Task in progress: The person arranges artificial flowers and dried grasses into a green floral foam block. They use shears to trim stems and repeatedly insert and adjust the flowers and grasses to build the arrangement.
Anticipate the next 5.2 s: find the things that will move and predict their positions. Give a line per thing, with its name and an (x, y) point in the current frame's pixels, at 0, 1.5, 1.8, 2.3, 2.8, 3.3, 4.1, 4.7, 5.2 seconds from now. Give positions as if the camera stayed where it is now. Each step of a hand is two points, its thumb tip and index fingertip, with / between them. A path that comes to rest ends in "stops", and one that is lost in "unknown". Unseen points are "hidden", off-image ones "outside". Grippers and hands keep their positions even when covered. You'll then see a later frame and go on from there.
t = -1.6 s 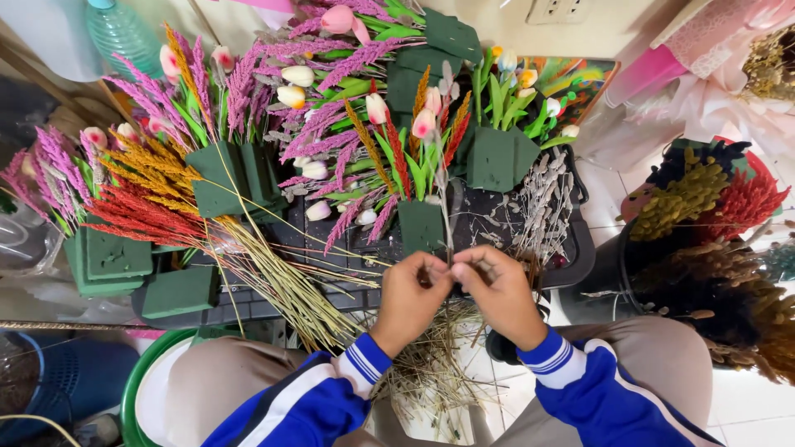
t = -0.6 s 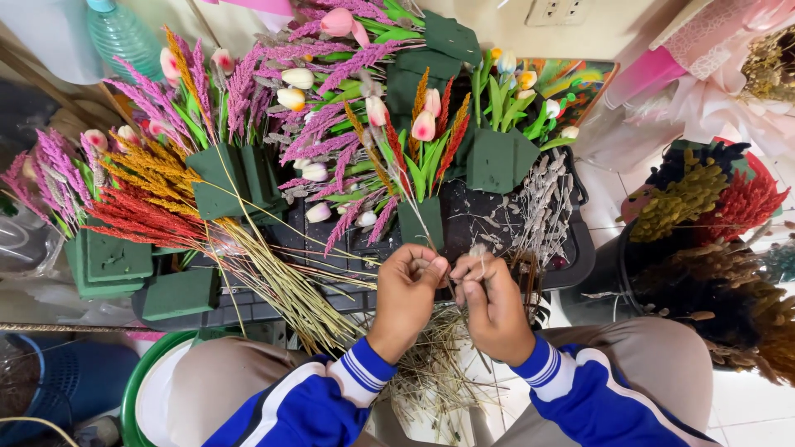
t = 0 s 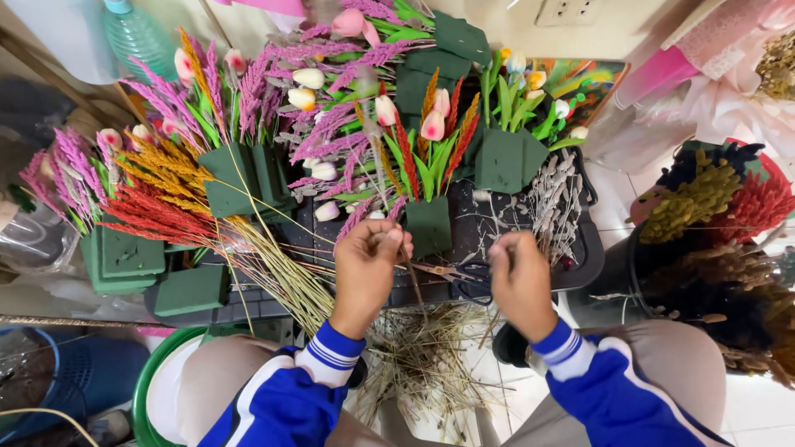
grey dried bunny tail grass sprig: (381, 186) (431, 194) (456, 197) (463, 195) (475, 201) (487, 202) (479, 199) (486, 203) (494, 207)
scissors with dark blue handles: (455, 273) (479, 291) (496, 291) (486, 295) (485, 296) (486, 295) (502, 273) (502, 281) (506, 282)
left hand: (396, 231)/(398, 229) (420, 252)/(415, 252) (437, 263)/(432, 262) (441, 266)/(436, 266) (445, 269)/(440, 269) (450, 266)/(445, 265) (443, 260)/(438, 257) (448, 266)/(444, 260) (451, 269)/(448, 263)
right hand: (497, 245)/(497, 249) (476, 330)/(488, 286) (489, 292)/(476, 301) (481, 293)/(478, 315) (481, 294)/(478, 316) (474, 298)/(478, 321) (508, 298)/(510, 270) (513, 308)/(510, 279) (519, 304)/(513, 279)

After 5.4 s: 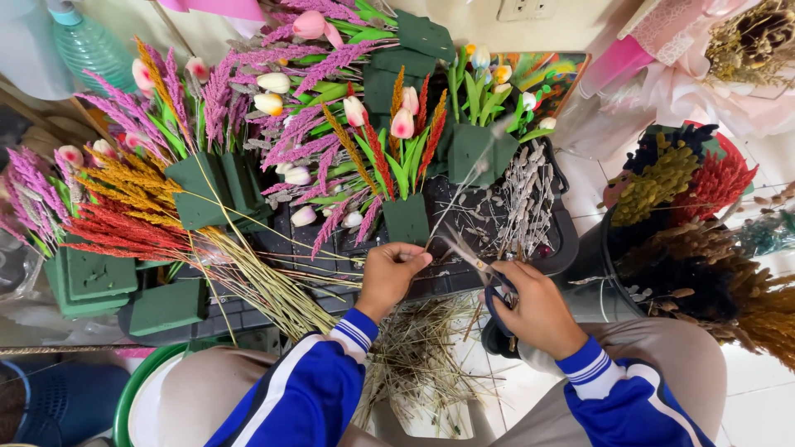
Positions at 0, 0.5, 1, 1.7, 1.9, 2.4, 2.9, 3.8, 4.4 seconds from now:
grey dried bunny tail grass sprig: (462, 191) (466, 191) (452, 186) (473, 216) (464, 212) (375, 196) (394, 181) (390, 171) (402, 180)
scissors with dark blue handles: (483, 268) (483, 264) (507, 256) (476, 265) (468, 271) (449, 279) (424, 340) (453, 276) (443, 286)
left hand: (429, 260)/(424, 252) (431, 254)/(431, 251) (443, 262)/(436, 255) (459, 304)/(460, 276) (450, 282)/(455, 263) (403, 240)/(407, 241) (394, 218)/(397, 223) (394, 207)/(395, 204) (404, 221)/(408, 218)
right hand: (493, 297)/(489, 264) (497, 288)/(492, 259) (484, 278)/(491, 252) (457, 281)/(468, 255) (450, 286)/(459, 258) (442, 307)/(445, 281) (423, 363)/(419, 336) (449, 303)/(452, 283) (441, 305)/(441, 286)

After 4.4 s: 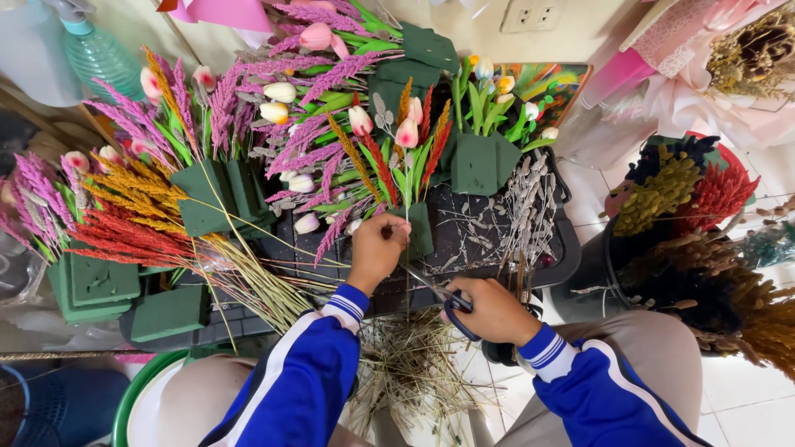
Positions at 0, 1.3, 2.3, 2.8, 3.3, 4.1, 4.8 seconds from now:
green foam block with tulips and red and orange grasses: (404, 187) (404, 187) (390, 202) (390, 224) (413, 229) (413, 232) (416, 236)
grey dried bunny tail grass sprig: (405, 189) (465, 206) (458, 190) (455, 203) (511, 133) (477, 135) (475, 128)
scissors with dark blue handles: (445, 296) hidden hidden hidden (481, 279) hidden hidden
left hand: (406, 230)/(410, 227) (450, 270)/(452, 267) (430, 261)/(386, 220) (435, 293)/(426, 253) (441, 306)/(440, 277) (436, 304)/(436, 275) (435, 303)/(437, 277)
right hand: (443, 315)/(443, 295) (455, 263)/(448, 261) (441, 239)/(438, 247) (441, 279)/(431, 291) (474, 216)/(463, 218) (456, 216)/(449, 222) (452, 221)/(448, 227)

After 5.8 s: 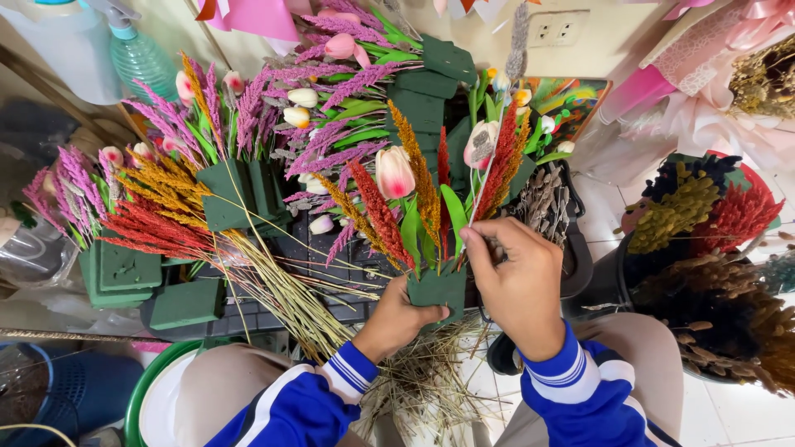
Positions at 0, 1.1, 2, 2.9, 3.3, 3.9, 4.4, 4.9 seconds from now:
green foam block with tulips and red and orange grasses: (430, 242) (425, 242) (421, 241) (425, 239) (447, 248) (453, 248) (438, 240) (401, 219)
grey dried bunny tail grass sprig: (497, 139) (465, 168) (462, 168) (459, 172) (515, 202) (523, 210) (500, 189) (435, 152)
left hand: (449, 313)/(452, 285) (449, 309)/(451, 281) (448, 305)/(437, 304) (451, 304)/(447, 291) (456, 306)/(460, 283) (449, 300)/(444, 305) (450, 303)/(450, 289) (436, 280)/(429, 261)
right hand: (470, 228)/(464, 235) (452, 248)/(451, 254) (451, 260)/(455, 269) (464, 254)/(472, 255) (518, 237)/(521, 203) (509, 236)/(511, 225) (525, 247)/(537, 216) (445, 279)/(443, 259)

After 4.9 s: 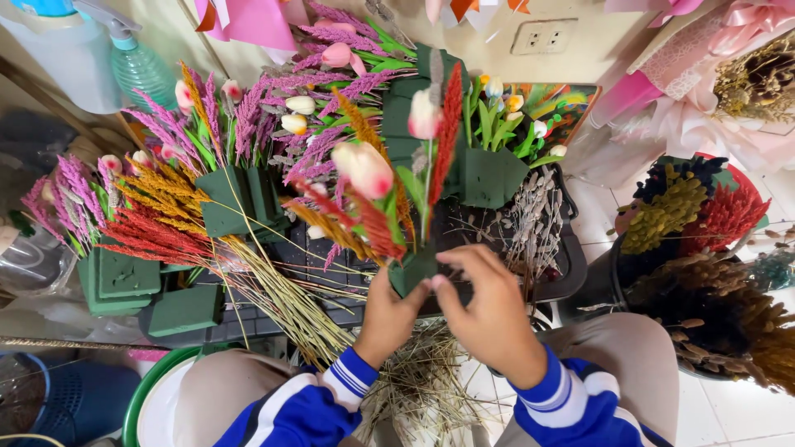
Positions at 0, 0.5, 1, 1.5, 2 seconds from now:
green foam block with tulips and red and orange grasses: (397, 221) (439, 217) (448, 224) (441, 227) (436, 231)
grey dried bunny tail grass sprig: (430, 155) (423, 134) (422, 142) (417, 155) (417, 166)
left hand: (433, 280)/(426, 261) (456, 313)/(399, 247) (462, 318)/(411, 255) (446, 307)/(399, 254) (437, 306)/(389, 252)

